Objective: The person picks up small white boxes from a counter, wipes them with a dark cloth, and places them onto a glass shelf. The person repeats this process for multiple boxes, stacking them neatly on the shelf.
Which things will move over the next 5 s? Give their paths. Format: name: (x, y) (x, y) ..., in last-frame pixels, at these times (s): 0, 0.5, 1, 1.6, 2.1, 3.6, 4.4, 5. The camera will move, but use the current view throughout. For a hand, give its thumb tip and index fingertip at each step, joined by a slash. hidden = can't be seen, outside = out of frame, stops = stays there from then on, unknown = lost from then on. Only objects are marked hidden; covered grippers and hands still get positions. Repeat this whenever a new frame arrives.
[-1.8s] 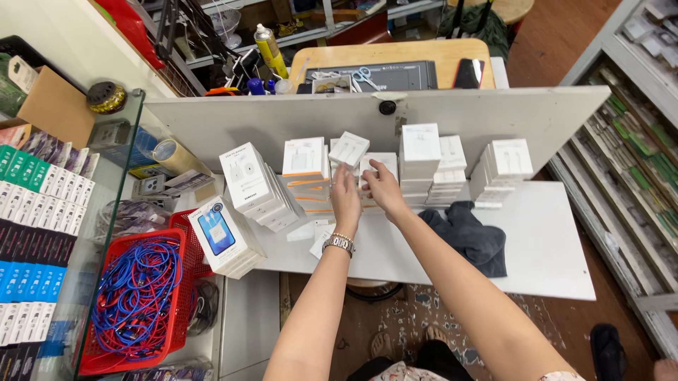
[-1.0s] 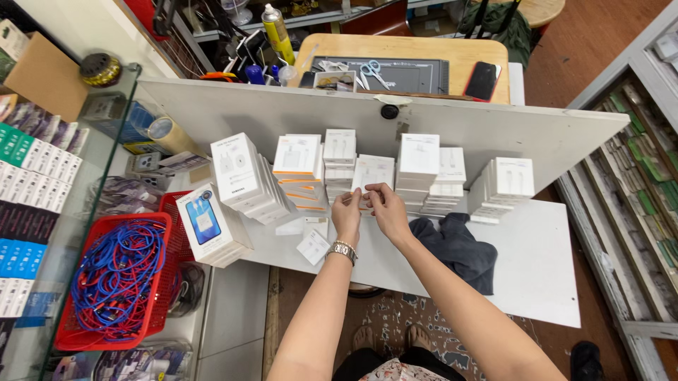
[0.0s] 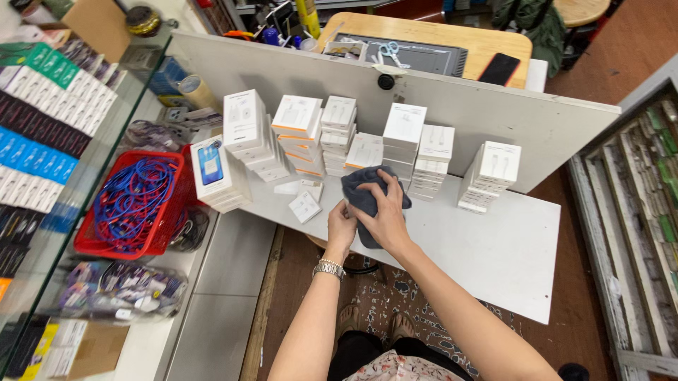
dark grey cloth: (369, 196) (349, 192) (338, 182) (392, 222) (400, 237) (395, 206) (389, 216) (430, 216)
white boxes with orange stripe: (349, 189) (334, 209) (314, 198) (333, 202) (348, 220) (353, 235) (353, 235) hidden
white boxes with orange stripe: (366, 150) (366, 150) (366, 150) (366, 150) (366, 150) (357, 200) (353, 211) (349, 209)
left hand: (361, 211)/(358, 208) (345, 212)/(337, 201) (299, 195)/(312, 192) (320, 193)/(321, 199) (339, 195)/(330, 190) (358, 213)/(355, 197) (356, 213)/(350, 203) (346, 205)/(336, 201)
right hand: (353, 209)/(363, 190) (349, 205)/(347, 192) (342, 213)/(334, 197) (381, 202)/(386, 190) (384, 214)/(391, 186) (391, 196)/(389, 180) (384, 194)/(385, 180) (383, 208)/(385, 203)

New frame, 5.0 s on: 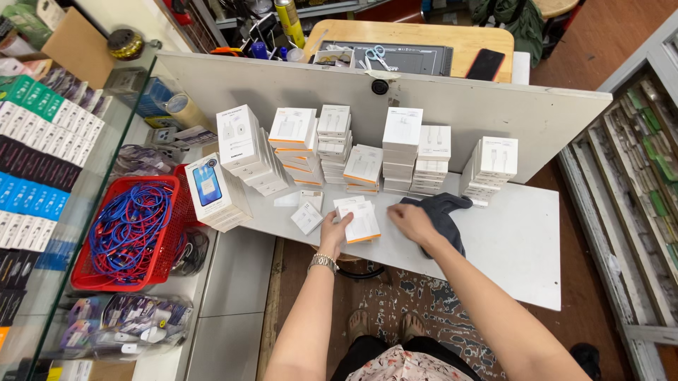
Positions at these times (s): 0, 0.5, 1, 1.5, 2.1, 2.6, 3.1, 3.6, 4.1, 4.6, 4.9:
dark grey cloth: (443, 217) (443, 217) (443, 217) (435, 215) (418, 214) (403, 207) (406, 200) (420, 212) (432, 213) (399, 208) (420, 217)
white boxes with orange stripe: (363, 164) (363, 164) (369, 186) (380, 201) (390, 205) (384, 215) (385, 214) (396, 223) (397, 224) (369, 201) (357, 202)
left hand: (352, 215)/(341, 211) (353, 214)/(340, 208) (348, 186)/(349, 197) (371, 212)/(368, 202) (391, 206)/(386, 197) (389, 219)/(388, 199) (399, 223)/(394, 209) (399, 237)/(384, 191) (396, 222)/(388, 199) (366, 197)/(362, 195) (345, 196)/(336, 197)
right hand: (390, 214)/(391, 208) (380, 217)/(384, 210) (381, 200)/(390, 195) (436, 233)/(452, 213) (403, 211)/(419, 197) (393, 199)/(410, 180) (395, 202)/(417, 173) (417, 200)/(425, 180) (441, 195)/(436, 190) (393, 219)/(409, 187) (413, 216)/(423, 189)

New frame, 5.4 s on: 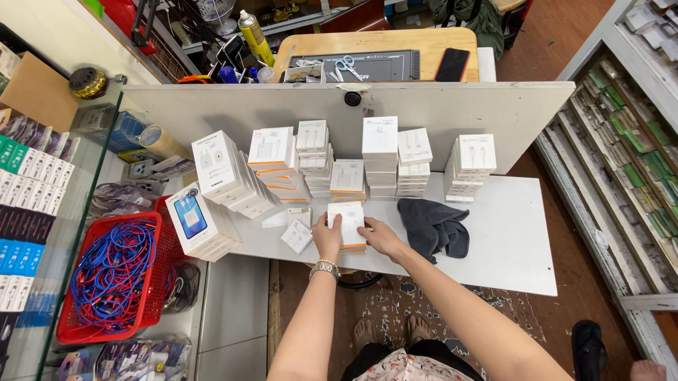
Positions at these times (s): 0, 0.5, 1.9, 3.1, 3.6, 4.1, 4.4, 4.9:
white boxes with orange stripe: (346, 223) (357, 234) (355, 226) outside outside outside outside outside
left hand: (340, 214)/(329, 211) (340, 200)/(330, 196) (343, 229)/(350, 234) outside outside outside outside outside
right hand: (359, 231)/(360, 223) (364, 206)/(373, 197) (367, 231)/(370, 235) (222, 367)/(231, 365) outside outside outside outside

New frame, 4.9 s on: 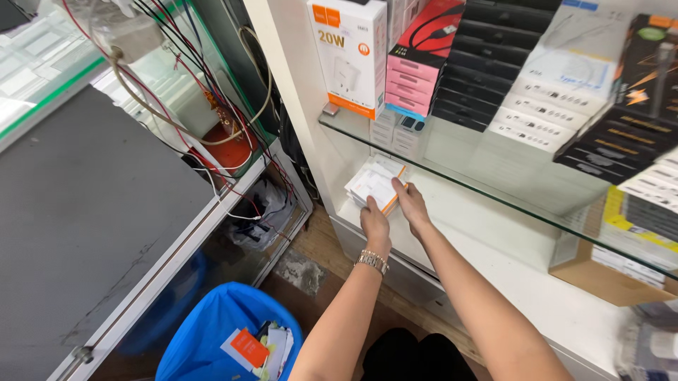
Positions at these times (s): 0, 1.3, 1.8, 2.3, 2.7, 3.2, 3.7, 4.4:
white boxes with orange stripe: (376, 185) (381, 158) (381, 155) (381, 155) (381, 155) (381, 155) (381, 155) hidden
left hand: (369, 197)/(378, 205) (373, 169)/(370, 177) (395, 197)/(392, 195) (434, 235)/(441, 231) (495, 286)/(502, 280) outside outside unknown
right hand: (395, 180)/(397, 187) (390, 174)/(403, 171) (418, 191)/(418, 190) (443, 233)/(442, 222) (513, 290)/(513, 275) outside outside unknown

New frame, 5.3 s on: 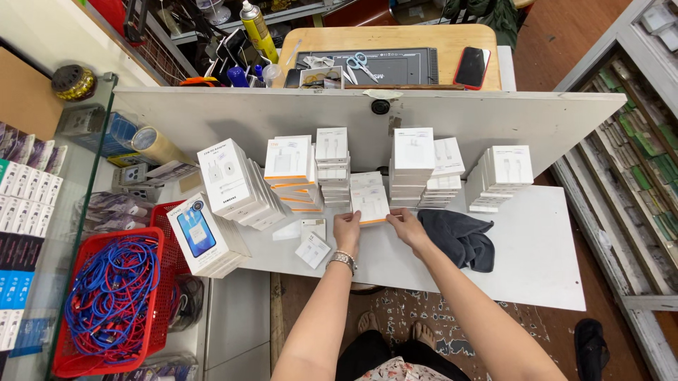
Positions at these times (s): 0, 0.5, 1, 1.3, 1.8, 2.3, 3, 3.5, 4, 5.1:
dark grey cloth: (461, 238) (417, 232) (376, 229) (384, 215) (368, 226) (368, 227) (357, 253) (365, 254) (423, 260) (403, 242)
white boxes with orange stripe: (370, 200) (359, 224) (360, 242) (355, 249) (346, 256) (346, 254) (320, 240) (328, 246) (366, 254) (363, 257)
white boxes with orange stripe: hidden (367, 200) (367, 200) (367, 200) (367, 200) (367, 200) (367, 200) (367, 200) (367, 200) (355, 189)
left hand: (361, 210)/(350, 213) (364, 241)/(351, 224) (371, 260)/(366, 242) (363, 265)/(354, 250) (354, 270)/(344, 252) (354, 267)/(341, 249) (308, 242)/(301, 234) (314, 243)/(308, 237) (359, 244)/(345, 242) (350, 202)/(338, 208)
right hand: (388, 215)/(393, 212) (423, 233)/(426, 212) (371, 232)/(380, 200) (385, 218)/(395, 193) (363, 226)/(366, 204) (365, 224)/(369, 206) (357, 241)/(353, 225) (359, 249)/(358, 224) (410, 254)/(407, 233) (382, 230)/(378, 205)

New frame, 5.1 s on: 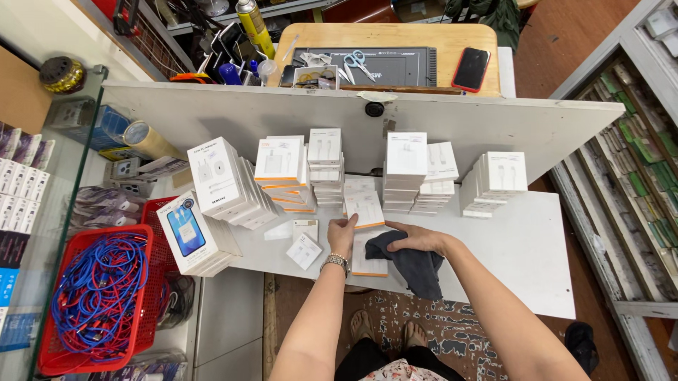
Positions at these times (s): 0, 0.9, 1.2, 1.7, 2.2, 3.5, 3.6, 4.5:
dark grey cloth: (411, 260) (432, 273) (428, 278) (449, 262) (498, 267) (488, 258) (488, 258) (466, 253)
white boxes with orange stripe: (363, 205) (423, 292) (421, 300) (426, 292) (400, 278) (384, 273) stops
white boxes with orange stripe: hidden (373, 229) (373, 229) (373, 229) (373, 229) (372, 209) (376, 209) (402, 253)
left hand: (357, 215)/(345, 220) (405, 269)/(394, 247) (406, 275)/(399, 254) (402, 279)/(399, 257) (386, 269)/(372, 249) (364, 228)/(359, 220) (365, 225)/(361, 220) (397, 256)/(386, 239)
right hand: (389, 250)/(387, 222) (428, 267)/(431, 244) (423, 278)/(420, 258) (443, 265)/(441, 248) (437, 261)/(439, 246) (380, 231)/(390, 220) (385, 228)/(392, 223) (452, 264)/(466, 251)

